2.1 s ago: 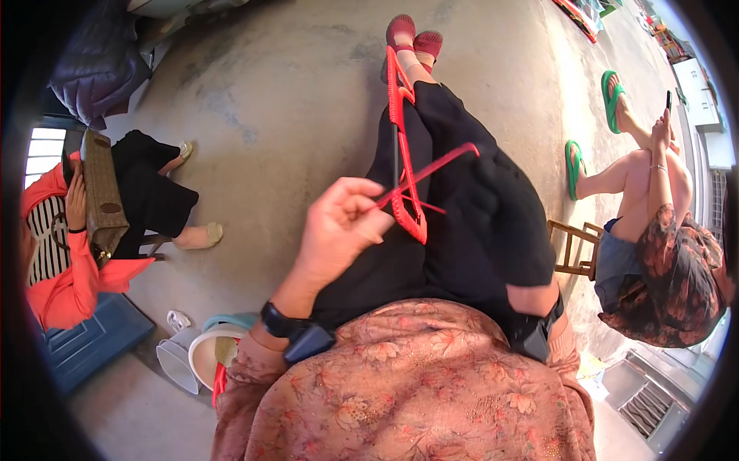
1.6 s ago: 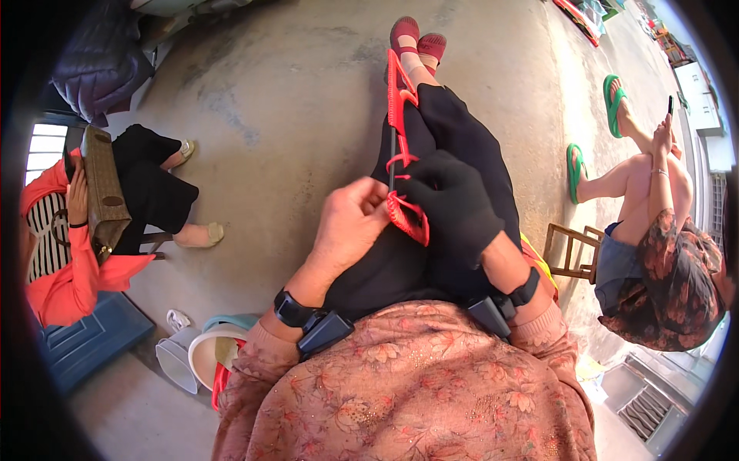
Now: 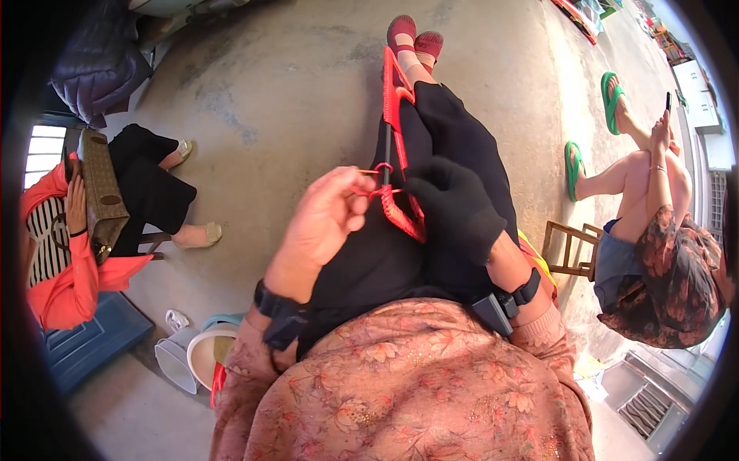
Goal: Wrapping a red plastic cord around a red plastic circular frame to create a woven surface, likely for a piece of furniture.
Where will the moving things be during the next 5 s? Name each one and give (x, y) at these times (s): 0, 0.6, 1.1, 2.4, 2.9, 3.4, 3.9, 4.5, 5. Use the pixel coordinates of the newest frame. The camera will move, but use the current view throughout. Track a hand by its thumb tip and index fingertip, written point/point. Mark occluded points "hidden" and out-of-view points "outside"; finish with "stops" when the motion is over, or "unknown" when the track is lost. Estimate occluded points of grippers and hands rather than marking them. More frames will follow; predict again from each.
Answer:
red cord-wrapped frame with ring: (400, 143) (400, 143) (400, 143) (392, 140) (393, 143) (399, 166) (393, 171) stops
red plastic cord strand: (379, 182) (352, 228) (414, 188) (356, 219) (372, 205) (388, 280) (382, 296) (388, 217) (368, 246)
left hand: (361, 177)/(373, 176) (285, 256)/(297, 237) (382, 205)/(375, 189) (329, 213)/(349, 209) (366, 186)/(385, 196) (393, 245)/(401, 258) (353, 279)/(356, 294) (378, 226)/(387, 220) (331, 278)/(339, 273)
right hand: (402, 198)/(405, 196) (427, 175)/(410, 164) (478, 264)/(465, 260) (383, 230)/(387, 206) (383, 231)/(385, 211) (405, 275)/(402, 258) (440, 282)/(437, 276) (405, 236)/(406, 237) (405, 261)/(398, 250)

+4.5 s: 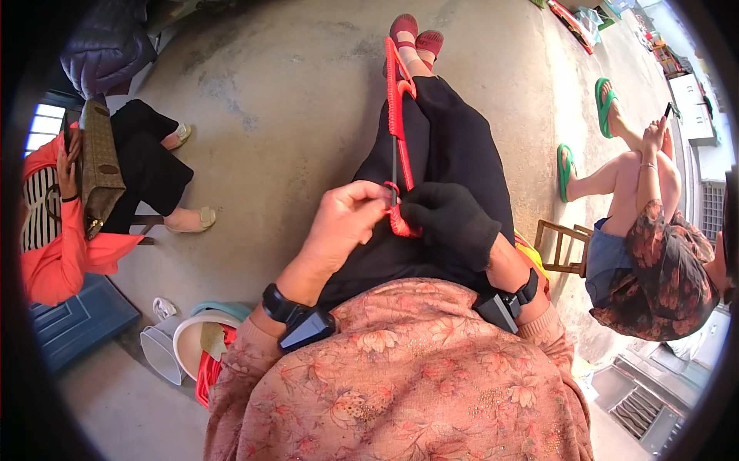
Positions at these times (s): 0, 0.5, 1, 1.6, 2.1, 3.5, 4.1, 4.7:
red cord-wrapped frame with ring: (401, 138) (401, 138) (401, 139) (390, 125) (479, 89) (375, 202) stops
red plastic cord strand: (390, 191) (378, 204) (435, 174) (477, 160) (571, 237) (500, 266) (464, 248) (477, 244)
left hand: (382, 198)/(390, 195) (339, 234)/(347, 231) (397, 221)/(397, 198) (351, 159)/(385, 169) (406, 185)/(460, 204) (461, 276)/(458, 246) (452, 267)/(446, 271) (458, 261)/(457, 258)
right hand: (406, 211)/(406, 214) (414, 220)/(406, 211) (445, 225)/(446, 220) (497, 193)/(478, 203) (684, 218)/(648, 243) (518, 251)/(519, 240) (513, 258)/(517, 233) (503, 262)/(498, 254)

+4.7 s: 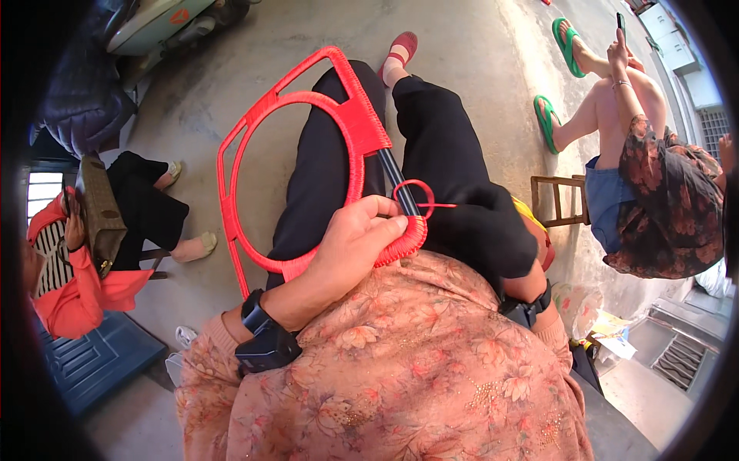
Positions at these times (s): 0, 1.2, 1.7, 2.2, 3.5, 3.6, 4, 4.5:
red plastic cord strand: (423, 198) (425, 215) (404, 204) (421, 199) (445, 232) stops
left hand: (402, 219)/(405, 218) (400, 212)/(399, 217) (398, 210)/(400, 213) (396, 210)/(397, 211) (414, 260)/(402, 220) stops
right hand: (457, 211)/(450, 205) (434, 218)/(428, 212) (418, 208)/(410, 197) (428, 192)/(430, 197) (422, 249)/(424, 216) stops

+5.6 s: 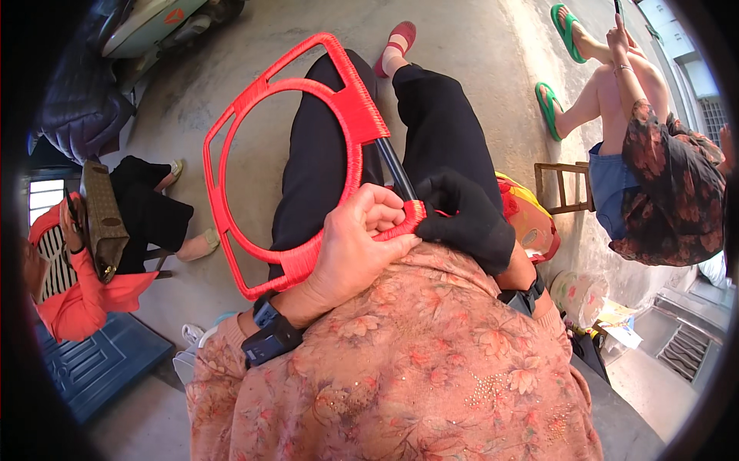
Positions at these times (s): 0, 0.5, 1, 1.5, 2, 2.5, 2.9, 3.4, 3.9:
red plastic cord strand: (442, 212) (445, 194) (429, 181) (402, 209) (414, 195) (410, 193) (407, 193) (405, 191) (419, 205)
left hand: (413, 239)/(399, 206) (416, 211)/(419, 224) (414, 228)/(414, 225) (387, 224)/(377, 196) (396, 201)/(402, 198) (402, 202)/(406, 201) (406, 203)/(414, 206) (409, 207)/(417, 207) (408, 203)/(411, 213)
right hand: (420, 228)/(419, 201) (474, 167)/(458, 174) (454, 188)/(447, 180) (420, 204)/(405, 187) (430, 176)/(424, 169) (423, 204)/(415, 209) (424, 196)/(418, 197) (436, 219)/(422, 196) (442, 206)/(444, 186)

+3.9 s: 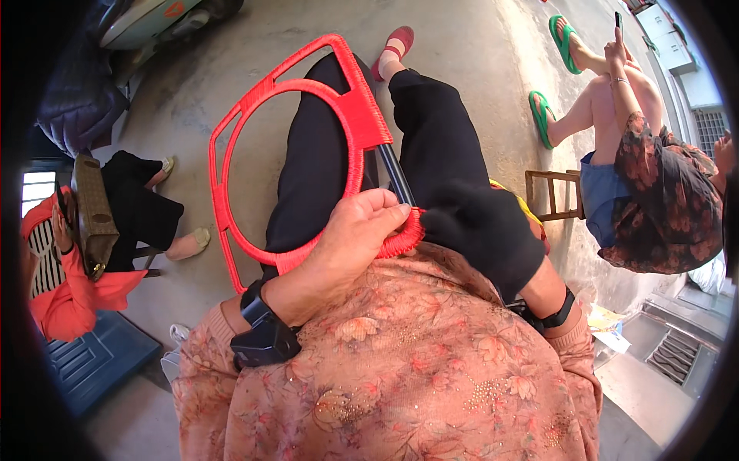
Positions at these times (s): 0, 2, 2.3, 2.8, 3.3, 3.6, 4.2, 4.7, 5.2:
red cord-wrapped frame with ring: (294, 171) (344, 130) (351, 126) (344, 121) (394, 119) (400, 123) (416, 120) (394, 119) (385, 119)
red plastic cord strand: (419, 211) (395, 186) (398, 185) (442, 192) (428, 173) (433, 180) (450, 173) (454, 186) (453, 177)
small knotted red cord bundle: hidden hidden hidden hidden (479, 226) (508, 226) hidden hidden hidden
thick red cord bundle: hidden hidden hidden hidden (530, 379) (530, 379) (530, 379) (505, 374) (548, 298)
left hand: (408, 208)/(410, 218) (378, 181)/(379, 191) (383, 178)/(383, 189) (422, 186)/(419, 197) (415, 163)/(411, 182) (417, 183)/(388, 197) (424, 193)/(410, 192) (424, 199)/(413, 201) (423, 196)/(416, 196)
right hand: (442, 212)/(445, 193) (481, 240)/(483, 234) (480, 245)/(481, 238) (479, 232)/(482, 234) (476, 236)/(478, 232) (510, 237)/(503, 231) (521, 336)/(519, 339) (507, 381)/(517, 387) (536, 306)/(538, 300)

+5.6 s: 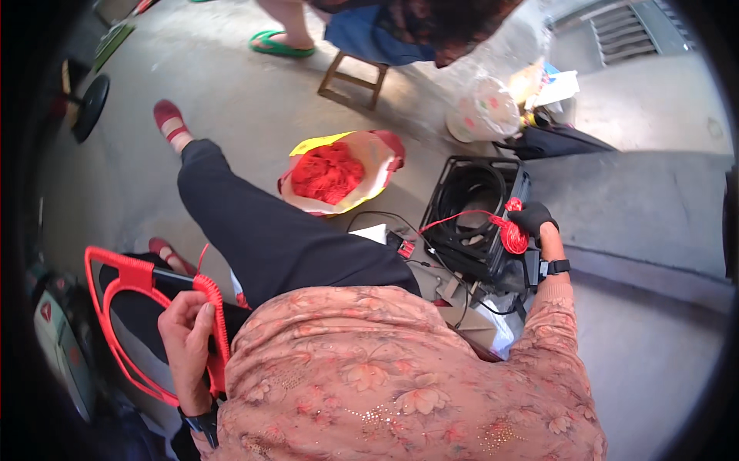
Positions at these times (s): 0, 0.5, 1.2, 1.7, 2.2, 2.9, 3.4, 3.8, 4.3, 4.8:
red cord-wrapped frame with ring: (150, 328) (158, 331) (155, 328) (156, 348) (160, 348) (167, 362) (165, 359) (163, 361) (162, 362) (162, 370)
red plastic cord strand: (202, 256) (218, 264) (216, 286) (203, 310) (212, 275) (224, 275) (226, 276) (227, 281) (225, 283) hidden
small knotted red cord bundle: hidden hidden hidden hidden (372, 158) (369, 147) (369, 151) (377, 151) (357, 152) (226, 304)
thick red cord bundle: (512, 230) (511, 249) (507, 230) hidden hidden hidden hidden hidden hidden hidden
left hand: (211, 305)/(211, 304) (222, 313)/(222, 310) (222, 333)/(219, 329) (218, 353)/(213, 349) (207, 324)/(206, 322) (176, 331)/(183, 327) (181, 323)/(186, 318) (189, 313)/(193, 310) (183, 319)/(188, 315) (217, 338)/(194, 278)
right hand: (508, 216)/(516, 216) (519, 239)/(524, 234) (352, 173)/(354, 172) (343, 176)/(343, 173) (376, 152)/(364, 152) (366, 153)/(371, 142) (370, 142)/(368, 138) (374, 144)/(378, 138) (353, 133)/(344, 137) (221, 291)/(201, 278)

